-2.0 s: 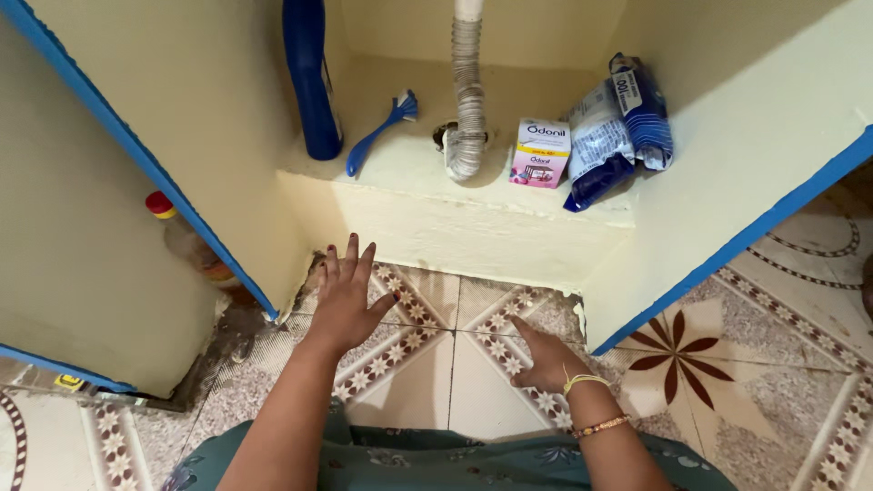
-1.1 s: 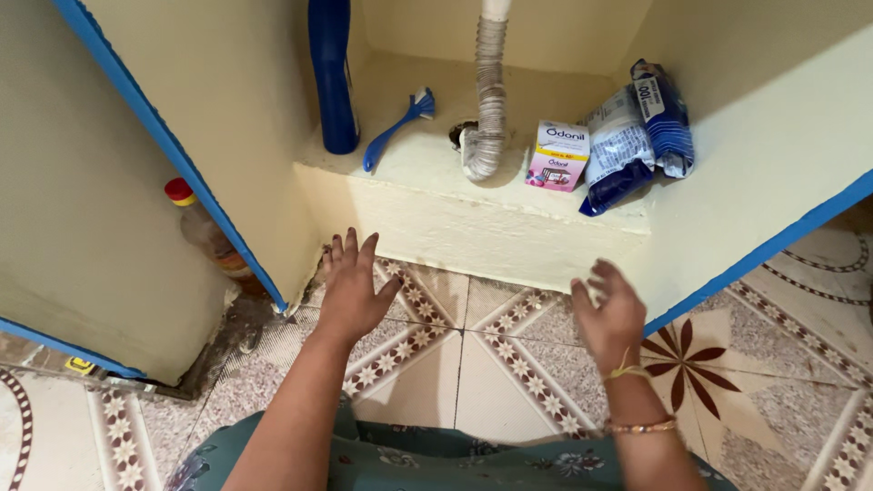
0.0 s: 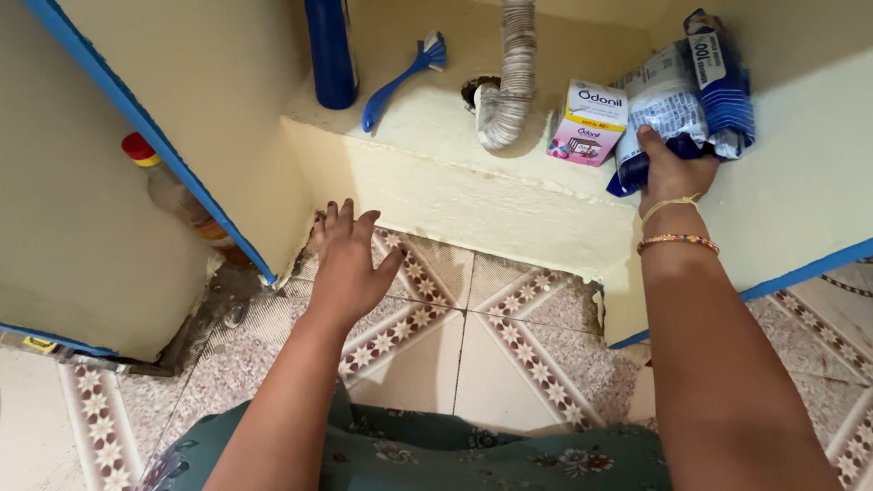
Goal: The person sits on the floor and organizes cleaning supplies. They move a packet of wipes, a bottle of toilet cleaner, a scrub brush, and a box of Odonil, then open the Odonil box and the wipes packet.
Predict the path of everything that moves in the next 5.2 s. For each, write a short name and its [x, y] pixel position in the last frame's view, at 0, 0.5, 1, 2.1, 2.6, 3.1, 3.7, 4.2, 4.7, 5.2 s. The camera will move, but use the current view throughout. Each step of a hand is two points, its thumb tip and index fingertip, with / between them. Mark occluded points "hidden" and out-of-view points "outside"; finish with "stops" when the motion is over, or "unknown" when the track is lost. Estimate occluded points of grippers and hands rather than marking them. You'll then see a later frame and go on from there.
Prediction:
blue and white plastic packets: [686, 101] [687, 91] [686, 85] [672, 150] [677, 154] [678, 164] [716, 240] [672, 231] [569, 267] [561, 274]
right hand: [643, 135]/[697, 124] [632, 122]/[716, 154] [633, 132]/[721, 143] [621, 194]/[705, 188] [620, 193]/[698, 182] [626, 210]/[728, 217] [667, 282]/[732, 259] [640, 299]/[693, 254] [560, 308]/[589, 280] [559, 317]/[583, 292]

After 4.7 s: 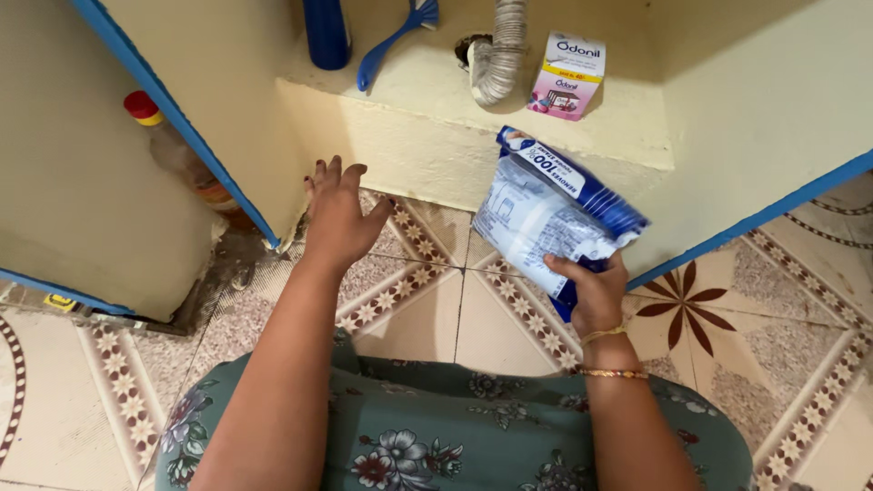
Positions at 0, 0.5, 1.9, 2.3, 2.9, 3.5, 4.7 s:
blue and white plastic packets: [557, 214] [550, 224] [583, 235] [583, 232] [578, 229] [575, 227] [445, 251]
left hand: [388, 204]/[361, 168] [389, 208]/[363, 171] [392, 214]/[367, 174] [391, 213]/[367, 174] [391, 213]/[363, 172] [381, 205]/[351, 167] [355, 185]/[323, 157]
right hand: [550, 257]/[577, 231] [550, 269]/[572, 245] [576, 279]/[614, 284] [575, 278]/[625, 281] [584, 273]/[621, 273] [581, 262]/[612, 271] outside

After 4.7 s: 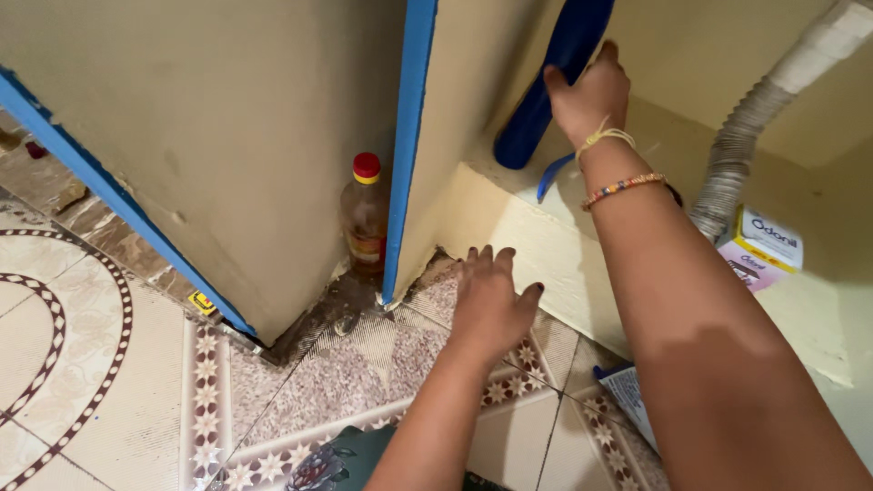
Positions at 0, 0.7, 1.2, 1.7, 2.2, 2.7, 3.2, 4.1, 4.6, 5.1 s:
blue Harpic toilet cleaner bottle: [548, 82] [546, 91] [527, 117] [508, 150] [534, 312] [520, 333] [514, 334] [518, 343] stops
blue scrub brush: [557, 166] [557, 166] [557, 166] [557, 166] [557, 166] [557, 166] [557, 166] [557, 166] [557, 166] [601, 174]
left hand: [537, 290]/[509, 250] [541, 283]/[507, 243] [535, 284]/[505, 245] [520, 275]/[489, 236] [481, 265]/[463, 237] [478, 267]/[466, 238] [483, 271]/[472, 240] [494, 268]/[481, 246] stops
right hand: [549, 67]/[593, 47] [545, 77]/[550, 58] [545, 108]/[578, 44] [509, 130]/[544, 105] [534, 327]/[561, 288] [523, 353]/[555, 310] [509, 363]/[529, 311] [551, 212]/[555, 188] [534, 214]/[541, 188] [591, 211]/[608, 202]

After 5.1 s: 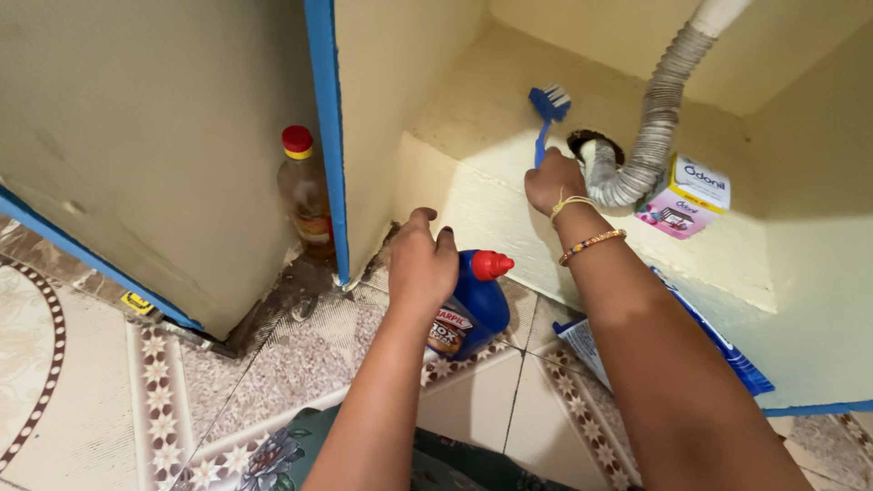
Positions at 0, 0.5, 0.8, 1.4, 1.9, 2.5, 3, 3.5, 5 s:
blue scrub brush: [544, 131] [607, 166] [636, 295] [613, 347] [622, 348] [613, 346] [606, 342] [600, 340] [608, 373]
left hand: [445, 229]/[430, 213] [443, 229]/[429, 211] [450, 218]/[434, 213] [459, 216]/[444, 219] [469, 215]/[455, 213] stops
right hand: [537, 169]/[553, 158] [626, 194]/[618, 198] [669, 338]/[655, 347] [620, 364]/[608, 374] [620, 359]/[604, 368] [599, 364]/[598, 361] [590, 374]/[591, 353] [582, 372]/[585, 352] [660, 276]/[671, 267]

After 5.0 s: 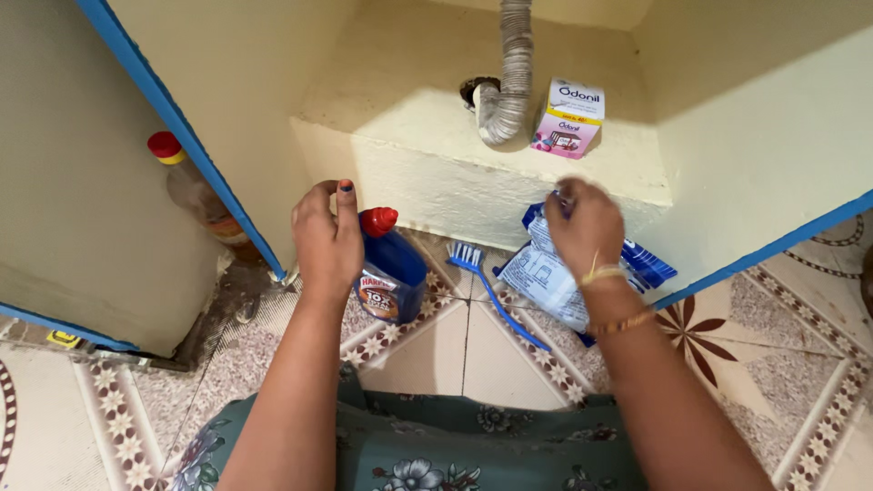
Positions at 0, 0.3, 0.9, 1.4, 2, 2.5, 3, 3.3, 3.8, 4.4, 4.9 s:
pink and white Odonil box: [569, 119] [569, 119] [564, 114] [567, 126] [553, 281] [518, 310] [507, 320] [504, 323] stops
left hand: [346, 183]/[340, 186] [343, 182]/[338, 186] [350, 180]/[342, 182] [346, 181]/[338, 182] [485, 259]/[468, 227] [491, 303]/[492, 276] [495, 324]/[487, 291] [495, 333]/[486, 293] [492, 341]/[479, 289] [496, 335]/[478, 292] [488, 326]/[475, 281]
right hand: [550, 199]/[560, 188] [559, 137]/[597, 96] [543, 120]/[578, 99] [558, 120]/[620, 79] [540, 299]/[606, 244] [503, 342]/[542, 278] [495, 352]/[516, 287] [493, 358]/[507, 291] stops

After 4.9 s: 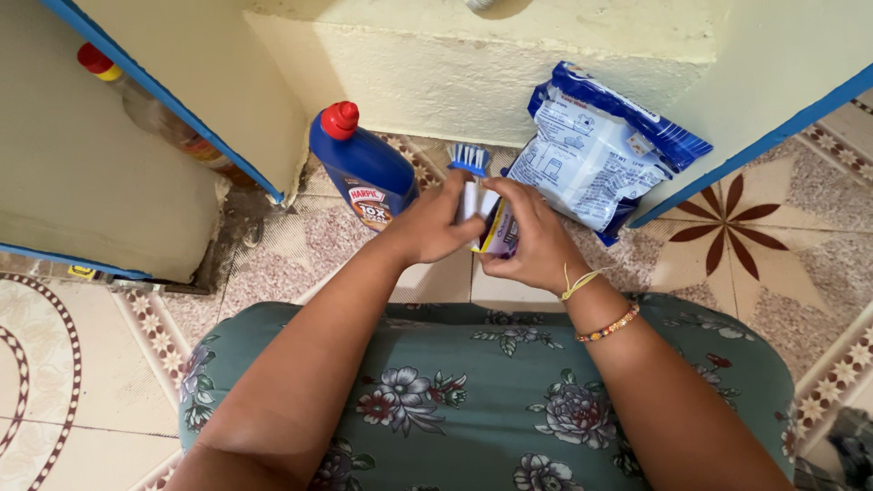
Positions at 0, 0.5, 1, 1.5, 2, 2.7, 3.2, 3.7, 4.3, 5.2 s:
pink and white Odonil box: [492, 220] [489, 226] [487, 233] [488, 235] [483, 232] [474, 233] [492, 228] [487, 232] [487, 229] [515, 209]
left hand: [478, 222]/[464, 176] [448, 202]/[473, 167] [474, 223]/[463, 215] [469, 234]/[457, 234] [467, 238]/[453, 234] [470, 219]/[482, 221] [481, 224]/[487, 223] [472, 229]/[477, 226] [476, 220]/[485, 218] [471, 192]/[443, 190]
right hand: [483, 257]/[490, 182] [491, 260]/[490, 202] [486, 263]/[480, 207] [487, 259]/[485, 208] [483, 260]/[480, 205] [480, 266]/[445, 218] [477, 259]/[424, 232] [480, 270]/[440, 216] [482, 266]/[445, 217] [510, 242]/[504, 166]

